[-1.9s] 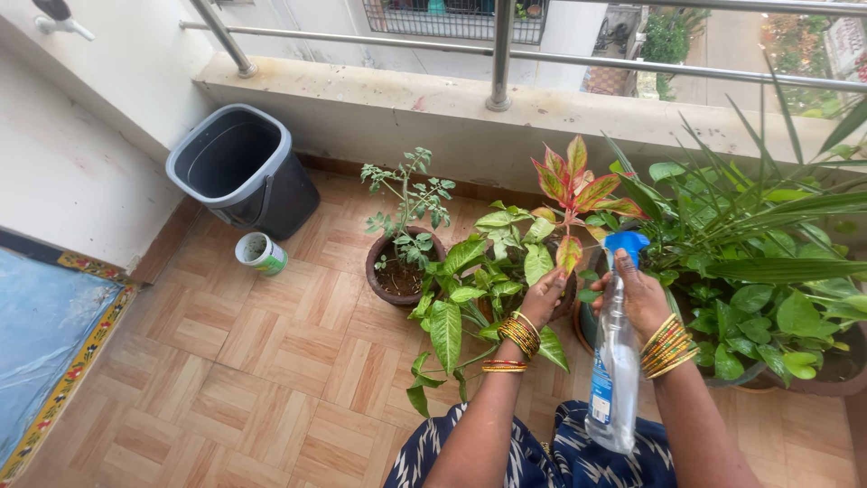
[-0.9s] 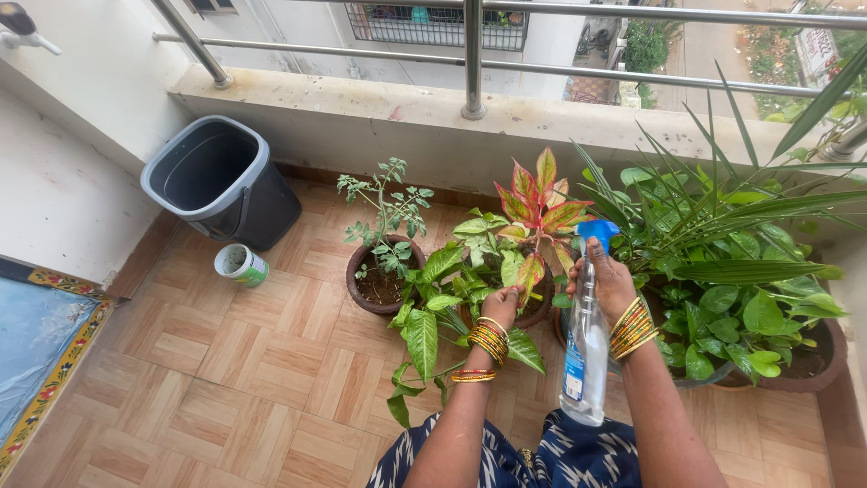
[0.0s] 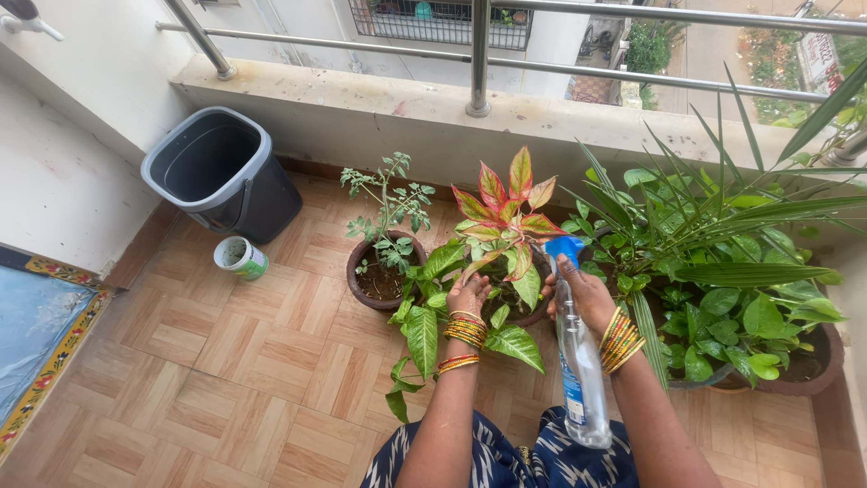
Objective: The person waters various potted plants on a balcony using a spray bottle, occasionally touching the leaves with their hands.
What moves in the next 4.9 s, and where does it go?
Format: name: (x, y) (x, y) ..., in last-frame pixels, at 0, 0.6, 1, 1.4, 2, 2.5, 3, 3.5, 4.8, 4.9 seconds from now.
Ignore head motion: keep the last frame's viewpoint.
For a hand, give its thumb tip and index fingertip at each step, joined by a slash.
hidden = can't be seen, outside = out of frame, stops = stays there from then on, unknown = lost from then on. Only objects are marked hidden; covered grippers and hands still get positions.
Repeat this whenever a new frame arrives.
clear spray bottle with blue nozzle: (577, 348) (589, 337) (581, 345) (561, 361) (555, 357) (558, 339) (550, 326) (531, 335) (465, 268) (465, 268)
left hand: (477, 278)/(472, 270) (462, 275)/(454, 269) (466, 268)/(470, 259) (500, 271)/(508, 262) (416, 268)/(413, 258) (425, 283)/(426, 306) (432, 287)/(422, 296) (410, 277)/(408, 281) (365, 222)/(379, 218) (361, 216)/(381, 216)
right hand: (563, 260)/(551, 283) (597, 249)/(575, 270) (574, 261)/(558, 282) (540, 277)/(526, 300) (535, 269)/(529, 297) (556, 257)/(541, 274) (548, 244)/(536, 265) (513, 253)/(506, 275) (421, 195)/(431, 225) (422, 196)/(429, 225)

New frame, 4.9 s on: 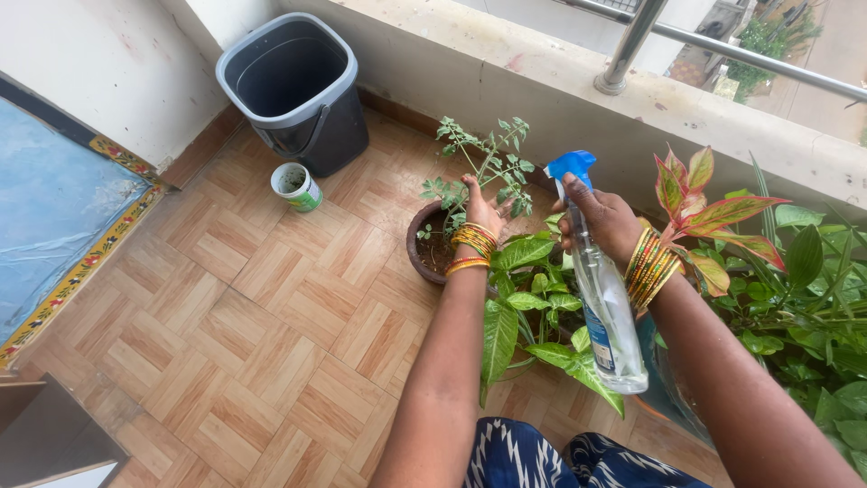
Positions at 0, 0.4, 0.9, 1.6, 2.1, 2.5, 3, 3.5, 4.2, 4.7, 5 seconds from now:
clear spray bottle with blue nozzle: (596, 278) (587, 303) (568, 326) (556, 326) (551, 326) (558, 322) (550, 298) (570, 278) (561, 299) (709, 380) (759, 451)
left hand: (459, 175)/(473, 179) (458, 187)/(492, 182) (472, 205)/(483, 205) (464, 206)/(473, 204) (466, 207)/(476, 205) (462, 205)/(472, 203) (475, 215)/(483, 214) (469, 228)/(469, 226) (464, 215)/(466, 215) (658, 411)/(705, 305) outside/(806, 380)
right hand: (572, 178)/(559, 213) (543, 207)/(545, 244) (526, 232)/(523, 263) (514, 232)/(516, 267) (501, 235)/(506, 267) (513, 228)/(518, 261) (511, 196)/(515, 234) (530, 171)/(535, 212) (531, 204)/(528, 227) (778, 361)/(752, 301) (824, 440)/(839, 370)

